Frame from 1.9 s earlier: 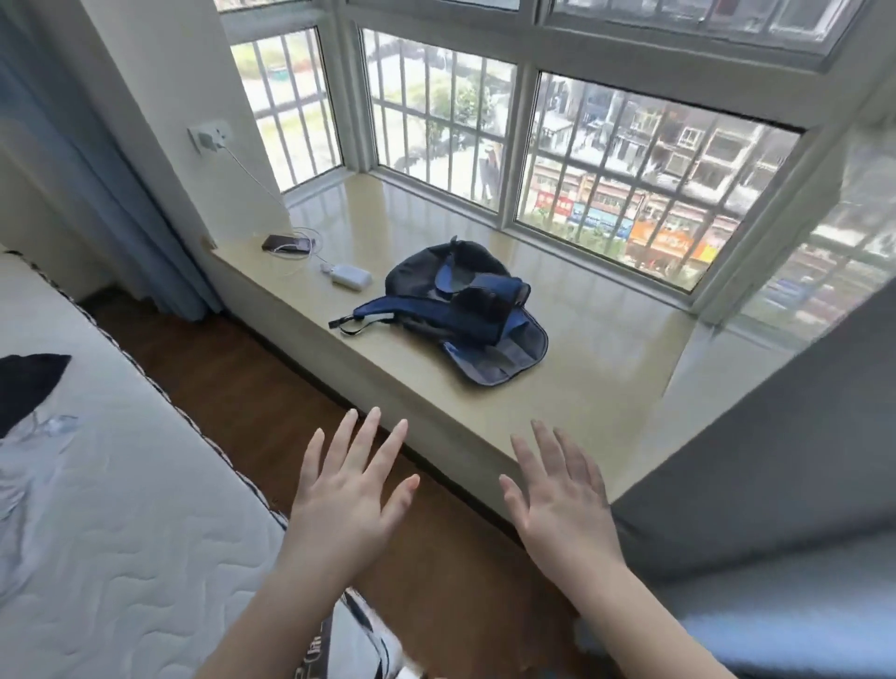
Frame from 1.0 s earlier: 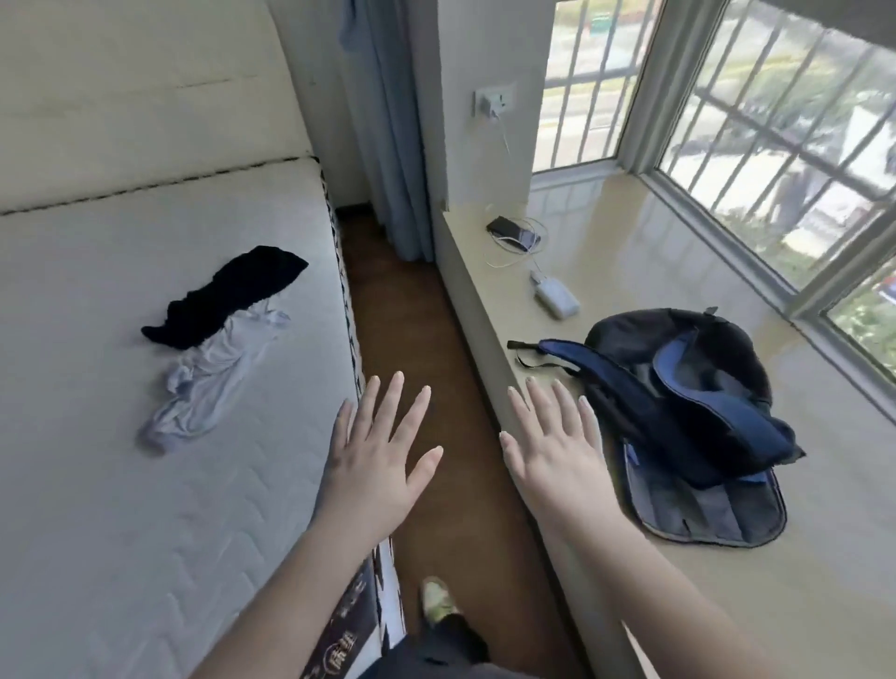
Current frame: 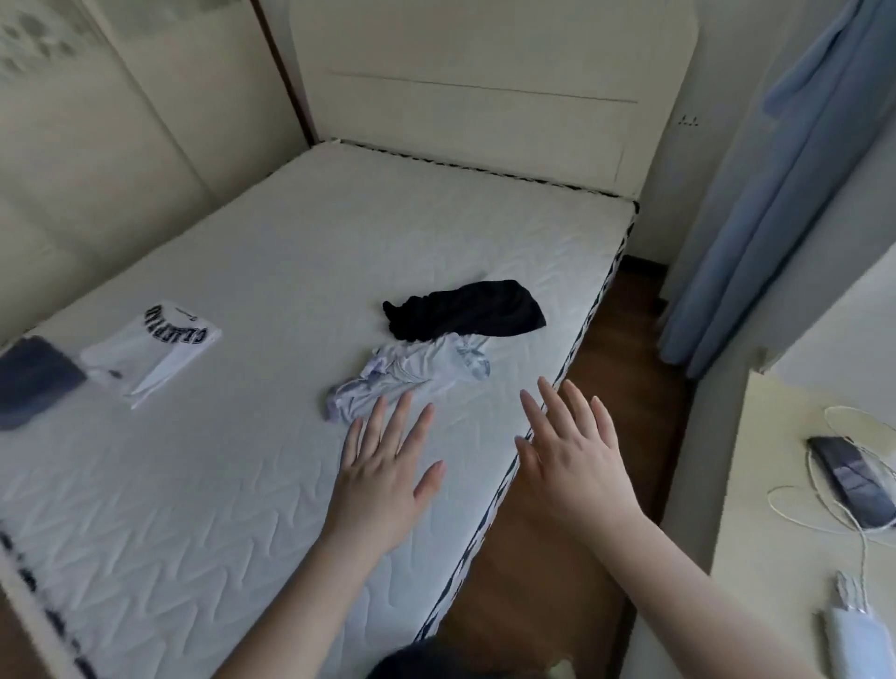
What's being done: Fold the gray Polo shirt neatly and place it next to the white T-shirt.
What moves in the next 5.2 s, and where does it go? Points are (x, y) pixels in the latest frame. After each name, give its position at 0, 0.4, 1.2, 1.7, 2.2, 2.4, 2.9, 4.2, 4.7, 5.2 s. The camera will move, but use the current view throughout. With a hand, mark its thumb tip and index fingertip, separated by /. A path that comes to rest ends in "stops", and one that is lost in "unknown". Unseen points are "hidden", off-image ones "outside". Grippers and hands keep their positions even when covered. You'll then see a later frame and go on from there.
gray polo shirt with plaid collar: (413, 371) (413, 371) (413, 371) (413, 371) (404, 386) (400, 386) (388, 356) (197, 325) (179, 377) (180, 378)
left hand: (438, 459)/(424, 411) (358, 406)/(342, 377) (329, 359)/(317, 348) (342, 390)/(328, 373) (340, 401)/(333, 398) (345, 404)/(344, 403) (331, 380)/(330, 379) (18, 256)/(19, 252) (36, 289)/(38, 279) (101, 277)/(103, 267)
right hand: (520, 436)/(527, 390) (421, 384)/(422, 349) (367, 342)/(359, 324) (356, 371)/(346, 352) (369, 372)/(361, 370) (377, 364)/(372, 368) (361, 326)/(364, 328) (236, 192)/(227, 193) (293, 244)/(248, 251) (248, 327)/(242, 334)

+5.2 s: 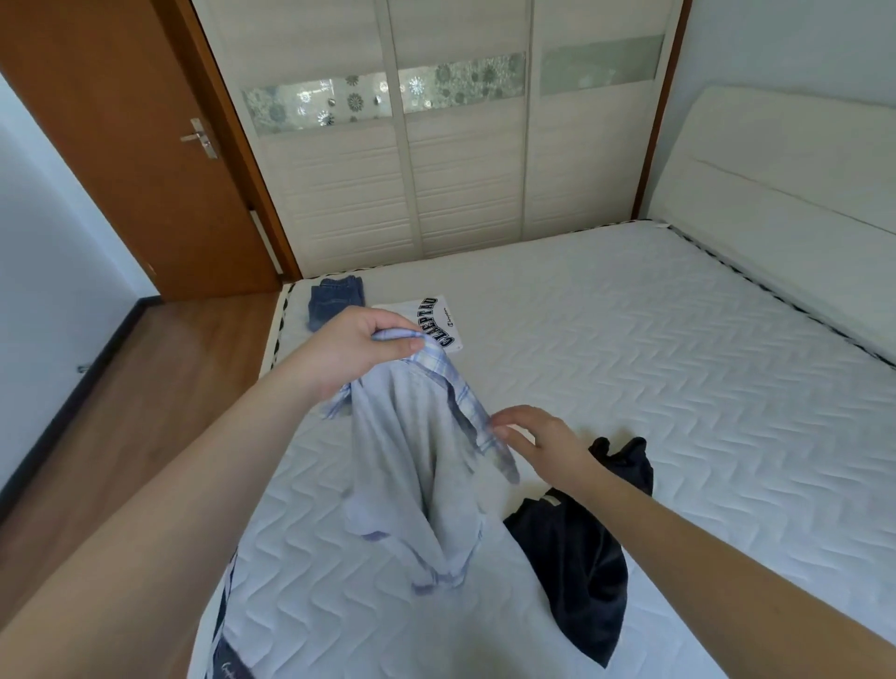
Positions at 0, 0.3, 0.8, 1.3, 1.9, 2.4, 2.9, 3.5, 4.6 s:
gray polo shirt with plaid collar: (417, 455) (440, 470) (405, 504) (205, 657) outside outside outside outside outside
left hand: (422, 342)/(429, 334) (418, 355)/(425, 347) (317, 419)/(307, 420) (43, 573)/outside outside outside outside outside outside
right hand: (496, 430)/(486, 428) (477, 416)/(468, 412) (443, 418)/(450, 421) (245, 453)/(287, 451) (1, 429)/(17, 442) outside outside (99, 387)/(91, 393) (1, 461)/outside

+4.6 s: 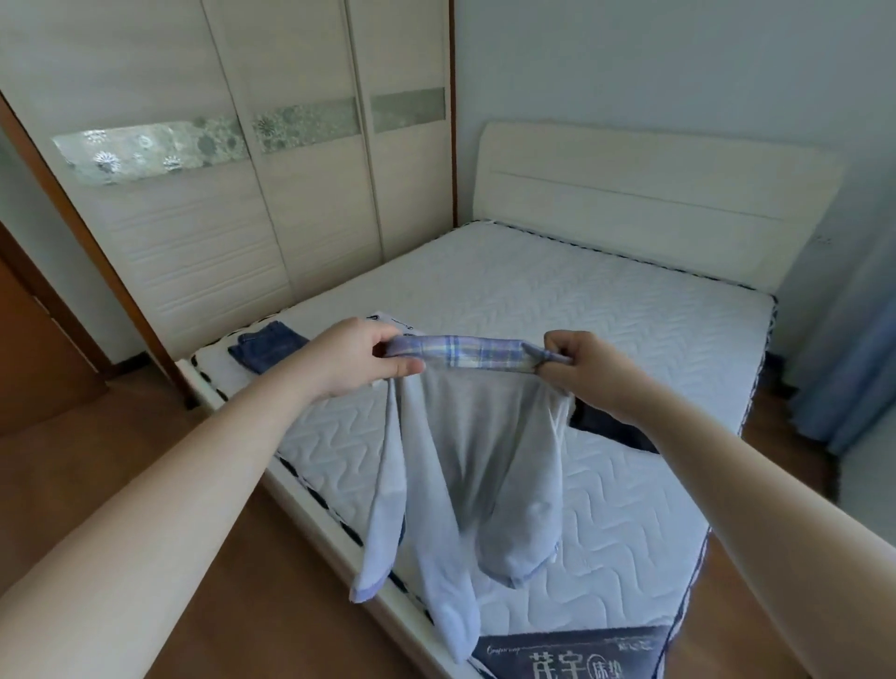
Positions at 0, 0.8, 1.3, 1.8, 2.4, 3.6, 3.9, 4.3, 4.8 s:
gray polo shirt with plaid collar: (469, 476) (459, 520) (262, 468) (309, 413) (380, 346) (427, 384) (440, 397) (440, 397) (444, 406)
left hand: (428, 363)/(403, 364) (396, 311)/(398, 338) (224, 295)/(237, 316) (265, 269)/(266, 288) (367, 238)/(362, 253) (451, 312)/(457, 311) (448, 344)/(459, 334) (410, 423)/(423, 422) (367, 479)/(390, 467)
right hand: (544, 370)/(566, 371) (519, 371)/(553, 398) (356, 338)/(345, 350) (373, 299)/(362, 309) (434, 267)/(431, 284) (485, 341)/(487, 338) (480, 368)/(493, 361) (435, 440)/(441, 439) (391, 499)/(420, 468)

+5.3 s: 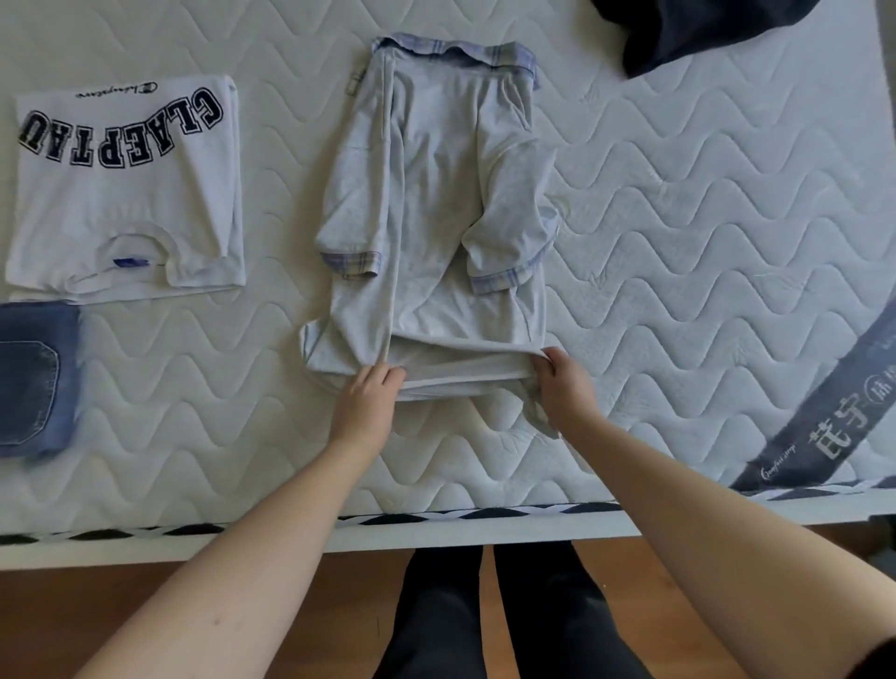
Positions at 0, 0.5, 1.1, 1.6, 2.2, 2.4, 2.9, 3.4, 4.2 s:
gray polo shirt with plaid collar: (434, 231) (435, 252) (431, 254) (430, 270) (431, 298) (429, 305) (461, 325) (488, 286) (480, 189)
left hand: (378, 406)/(395, 389) (378, 420)/(384, 421) (382, 443)/(383, 432) (292, 462)/(314, 446) (159, 396)/(155, 372) (178, 399)/(167, 366) (245, 435)/(247, 408) (116, 401)/(101, 394) outside
right hand: (537, 355)/(530, 368) (522, 397)/(531, 376) (540, 409)/(530, 392) (615, 422)/(595, 400) (842, 388)/(765, 331) (889, 366)/(818, 323) (868, 363)/(851, 335) outside/(881, 261) outside

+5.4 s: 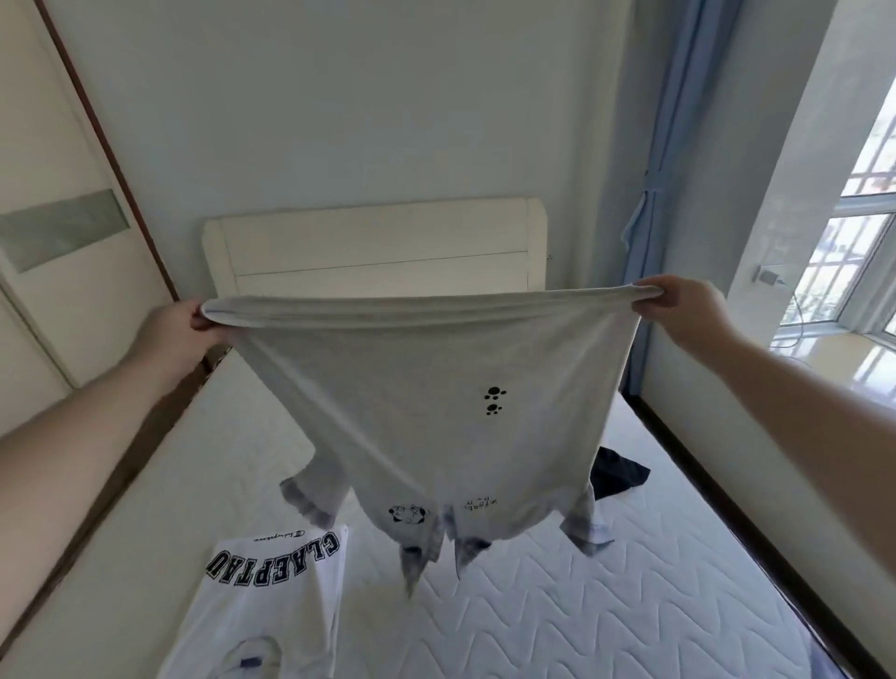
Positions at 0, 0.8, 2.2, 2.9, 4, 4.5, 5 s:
gray polo shirt with plaid collar: (441, 420) (429, 390) (452, 644) (455, 663) (459, 671) (460, 678) (460, 678)
left hand: (241, 330)/(236, 318) (279, 257)/(281, 253) outside outside outside outside outside
right hand: (636, 310)/(633, 292) (590, 247)/(580, 253) outside outside outside outside outside

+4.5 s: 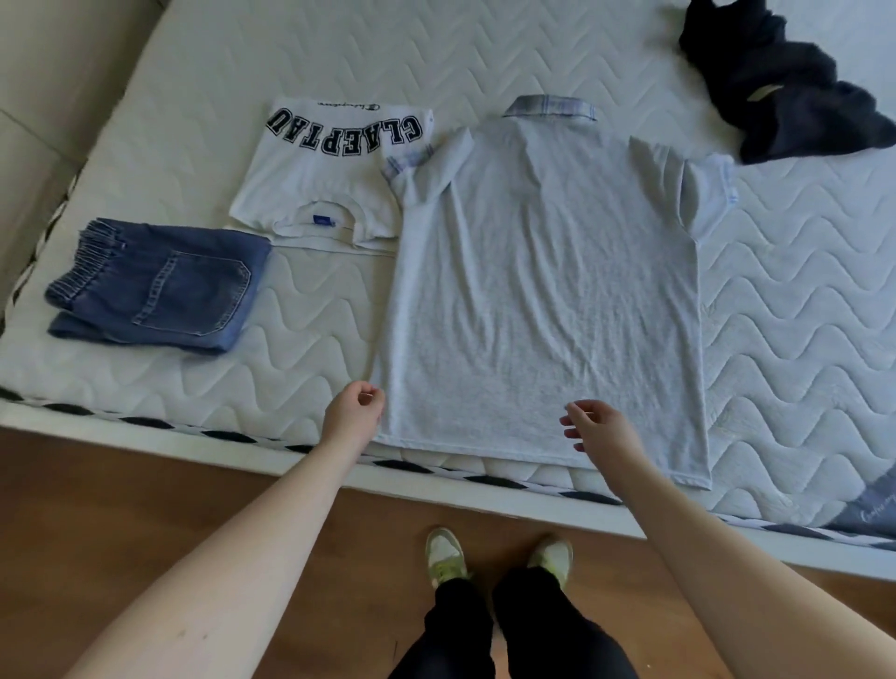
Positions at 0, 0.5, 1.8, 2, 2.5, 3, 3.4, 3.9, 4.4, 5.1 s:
gray polo shirt with plaid collar: (543, 291) (543, 291) (544, 269) (551, 274) (551, 272) (541, 289) (548, 301) (550, 297) (550, 306) (555, 300)
left hand: (379, 389)/(382, 394) (411, 299)/(408, 292) (344, 175)/(339, 178) (358, 164)/(337, 173) (375, 153)/(374, 151) (478, 171)/(494, 160) (454, 225)/(445, 202) (458, 236)/(468, 227) (469, 230)/(483, 222) (501, 212)/(505, 211)
right hand: (570, 403)/(564, 408) (550, 307)/(545, 302) (448, 215)/(450, 205) (438, 210)/(445, 194) (434, 198)/(438, 190) (497, 121)/(483, 146) (494, 199)/(508, 196) (501, 170)/(503, 190) (503, 202)/(517, 211) (539, 176)/(548, 179)

